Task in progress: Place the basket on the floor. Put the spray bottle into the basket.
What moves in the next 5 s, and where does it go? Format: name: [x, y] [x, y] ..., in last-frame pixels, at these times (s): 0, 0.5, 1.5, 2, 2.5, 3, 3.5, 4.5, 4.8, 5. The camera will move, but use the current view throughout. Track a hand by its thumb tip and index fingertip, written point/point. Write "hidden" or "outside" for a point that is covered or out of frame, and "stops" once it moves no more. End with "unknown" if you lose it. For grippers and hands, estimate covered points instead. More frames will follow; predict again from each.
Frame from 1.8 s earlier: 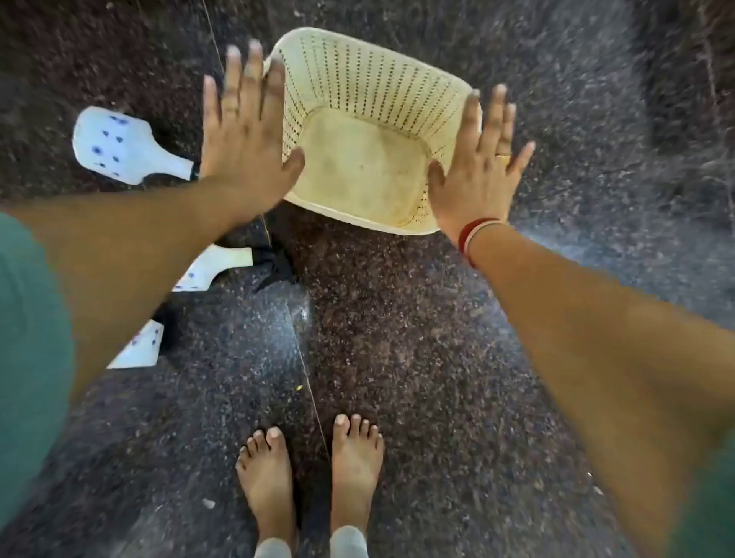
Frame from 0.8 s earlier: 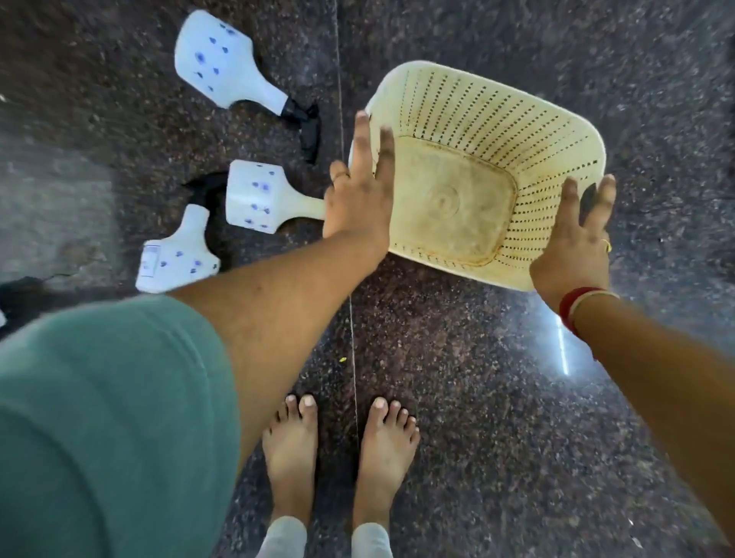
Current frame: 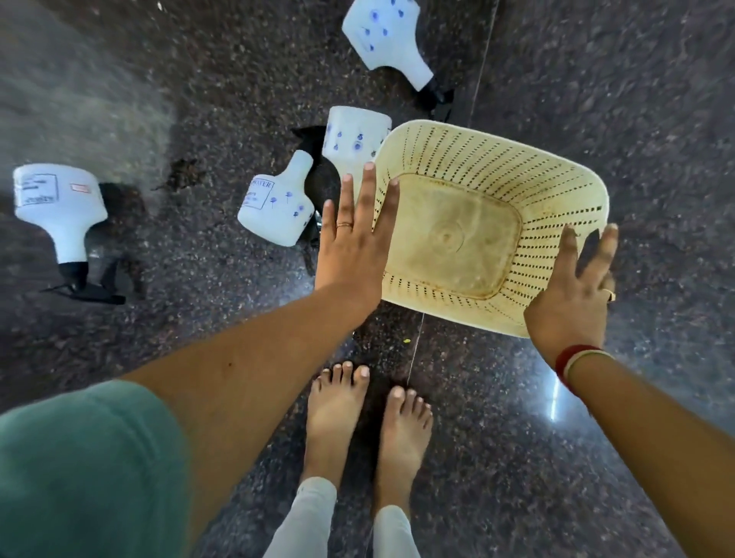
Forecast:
cream perforated plastic basket: [482, 228] [412, 232] [323, 237] [316, 236] stops
white spray bottle with black trigger: [354, 140] [354, 140] [354, 140] [354, 140] [354, 140] [303, 125] [238, 108] [283, 274] [291, 277] [289, 270]
left hand: [354, 262]/[392, 173] [296, 283]/[310, 194] [257, 312]/[219, 230] [249, 256]/[211, 186] [257, 263]/[249, 203] [256, 259]/[238, 202] [256, 266]/[237, 202] [270, 270]/[253, 242] [269, 275]/[265, 250] [270, 275]/[264, 260]
right hand: [555, 304]/[567, 230] [482, 285]/[497, 221] [408, 273]/[412, 209] [340, 171]/[344, 109] [256, 117]/[246, 103] [283, 138]/[281, 125] [188, 101]/[187, 71] [276, 279]/[269, 274] [307, 233]/[288, 222] [335, 98]/[327, 66]

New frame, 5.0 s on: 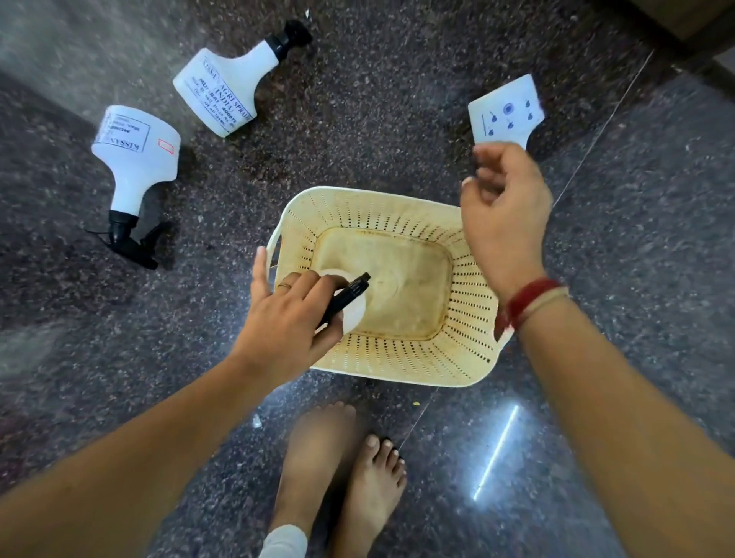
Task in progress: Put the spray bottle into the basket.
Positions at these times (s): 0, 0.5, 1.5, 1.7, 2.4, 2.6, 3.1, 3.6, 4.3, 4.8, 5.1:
white spray bottle with black trigger: [506, 115] [507, 124] [472, 186] [431, 253] [394, 253] [391, 260] [366, 248] [371, 250] [379, 253] stops
left hand: [336, 309]/[330, 290] [338, 307]/[331, 286] [341, 299]/[331, 287] [341, 300]/[326, 295] [340, 300]/[322, 300] [342, 303]/[322, 301] [330, 300]/[311, 300] [325, 309]/[306, 308] [288, 285]/[266, 240] [158, 227]/[101, 173] [145, 224]/[86, 187]
right hand: [470, 178]/[473, 148] [473, 200]/[474, 190] [569, 117]/[472, 209] [539, 161]/[433, 255] [396, 230]/[405, 235] [395, 222]/[392, 246] [364, 214]/[370, 225] [368, 229]/[374, 229] [341, 186]/[452, 145] [219, 157]/[231, 69] [250, 125]/[227, 51]

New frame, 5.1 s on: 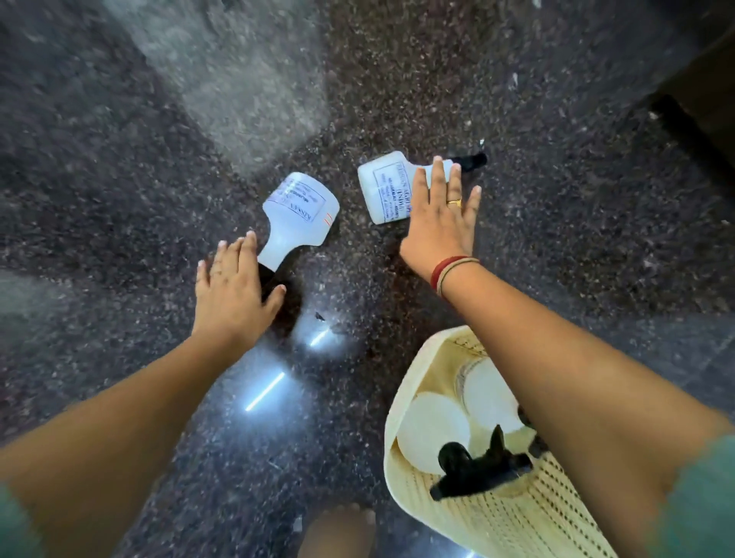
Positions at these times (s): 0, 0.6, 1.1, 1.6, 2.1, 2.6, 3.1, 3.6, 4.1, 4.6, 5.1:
white spray bottle with black trigger: [494, 395] [494, 395] [494, 395] [494, 395] [494, 395] [494, 395] [494, 395] [494, 395] [494, 395] [516, 406] [517, 399]
white spray bottle with black trigger: [396, 186] [403, 201] [475, 225] outside [570, 509] [513, 478] [489, 467] [496, 466] stops
white spray bottle with red sticker: [299, 215] [296, 219] [322, 266] [405, 288] [406, 309] [420, 300] [431, 297] [663, 264] outside outside [652, 484]
left hand: [281, 283]/[245, 233] [289, 275]/[273, 261] [310, 300]/[288, 289] [384, 321]/[359, 296] [383, 342]/[363, 306] [396, 329]/[377, 292] [404, 319]/[392, 280] [642, 287]/[648, 250] [468, 536]/[468, 488] [614, 440]/[562, 384] [575, 400]/[579, 396]
right hand: [416, 229]/[426, 164] [454, 198]/[440, 180] [546, 225]/[538, 202] outside outside [593, 531]/[556, 528] [514, 539]/[540, 488] [631, 380]/outside outside outside [631, 472]/[647, 463]

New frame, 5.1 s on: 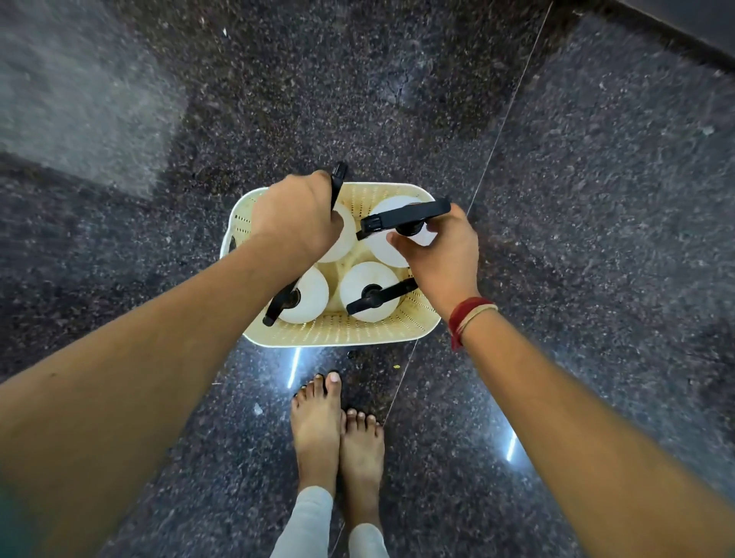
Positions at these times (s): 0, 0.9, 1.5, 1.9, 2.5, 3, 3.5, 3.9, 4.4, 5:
white spray bottle with black trigger: [331, 232] [323, 234] [317, 236] [317, 236] [317, 236] [317, 236] [317, 236] [317, 236] [289, 236] [299, 241]
white spray bottle with black trigger: [370, 291] [370, 291] [370, 291] [370, 291] [370, 291] [361, 284] [354, 287] [355, 293] stops
white spray bottle with red sticker: [400, 230] [384, 235] [373, 238] [372, 240] [371, 243] [364, 244] stops
left hand: [325, 204]/[320, 199] [332, 215]/[309, 198] [338, 267]/[302, 242] [302, 271]/[295, 267] [302, 278]/[280, 267] [360, 307]/[347, 284] [373, 311]/[344, 309] [292, 295]/[277, 283] [283, 293]/[276, 285] [285, 283]/[244, 263]
right hand: [391, 231]/[403, 219] [394, 246]/[392, 216] [390, 223]/[386, 223] [400, 208]/[364, 218] [399, 221]/[370, 232] [373, 252]/[418, 233] [354, 268]/[383, 248] [316, 214]/[356, 193] [283, 199]/[288, 198] [321, 158]/[378, 139]

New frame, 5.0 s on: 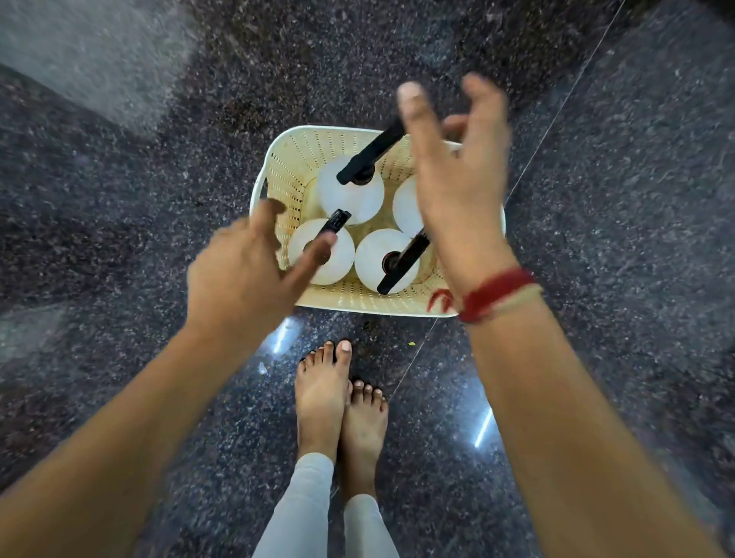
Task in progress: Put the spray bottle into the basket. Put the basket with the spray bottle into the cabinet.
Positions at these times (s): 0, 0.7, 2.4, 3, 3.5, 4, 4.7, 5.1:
cream perforated plastic basket: [377, 222] [380, 223] [378, 223] [379, 219] outside outside outside outside
white spray bottle with black trigger: [320, 251] [320, 251] [321, 252] [320, 247] [415, 64] outside outside outside
white spray bottle with black trigger: [350, 189] [369, 198] [360, 195] [364, 191] outside outside outside outside
white spray bottle with black trigger: [386, 260] [386, 260] [388, 260] [389, 259] [563, 82] outside outside outside
white spray bottle with red sticker: [410, 205] [410, 205] [429, 208] [430, 204] outside outside outside outside
left hand: [332, 234]/[282, 207] [387, 130]/[366, 136] unknown
right hand: [407, 85]/[464, 79] [489, 220]/[488, 202] [475, 204]/[470, 214] [473, 260]/[471, 249] [719, 130]/[698, 110] outside outside outside

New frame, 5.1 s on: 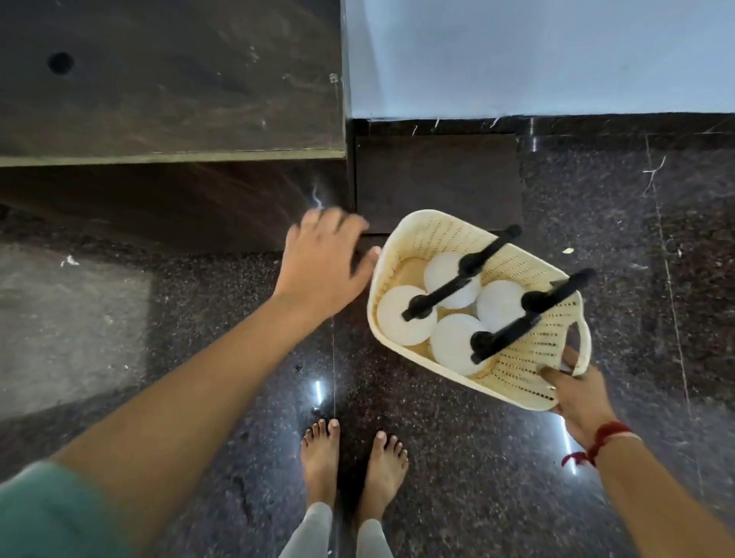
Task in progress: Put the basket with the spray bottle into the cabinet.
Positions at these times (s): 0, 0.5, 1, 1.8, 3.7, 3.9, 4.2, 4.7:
cream perforated plastic basket: [473, 311] [501, 344] [490, 349] [420, 352] [232, 215] [225, 203] [231, 178] [234, 156]
white spray bottle with black trigger: [408, 314] [433, 328] [420, 333] [357, 373] [198, 239] [192, 229] [199, 205] [200, 179]
white spray bottle with black trigger: [454, 278] [483, 310] [470, 315] [384, 326] [218, 207] [214, 198] [217, 176] [218, 151]
white spray bottle with black trigger: [464, 343] [478, 372] [466, 377] [411, 388] [244, 243] [238, 231] [243, 209] [245, 181]
white spray bottle with red sticker: [506, 307] [528, 351] [515, 358] [441, 344] [264, 211] [257, 203] [261, 180] [264, 156]
dark wooden cabinet door: [189, 207] [170, 208] [151, 224] [98, 325] [18, 280] stops
left hand: [377, 248]/[362, 222] [340, 217]/[356, 173] [366, 242]/[358, 247] [243, 472]/[253, 425] unknown
right hand: [539, 372]/[541, 349] [545, 421]/[552, 405] [533, 429]/[540, 407] [483, 402]/[484, 371] [292, 240]/[286, 229] [294, 226]/[285, 216] [297, 202]/[293, 186] [289, 173]/[297, 163]

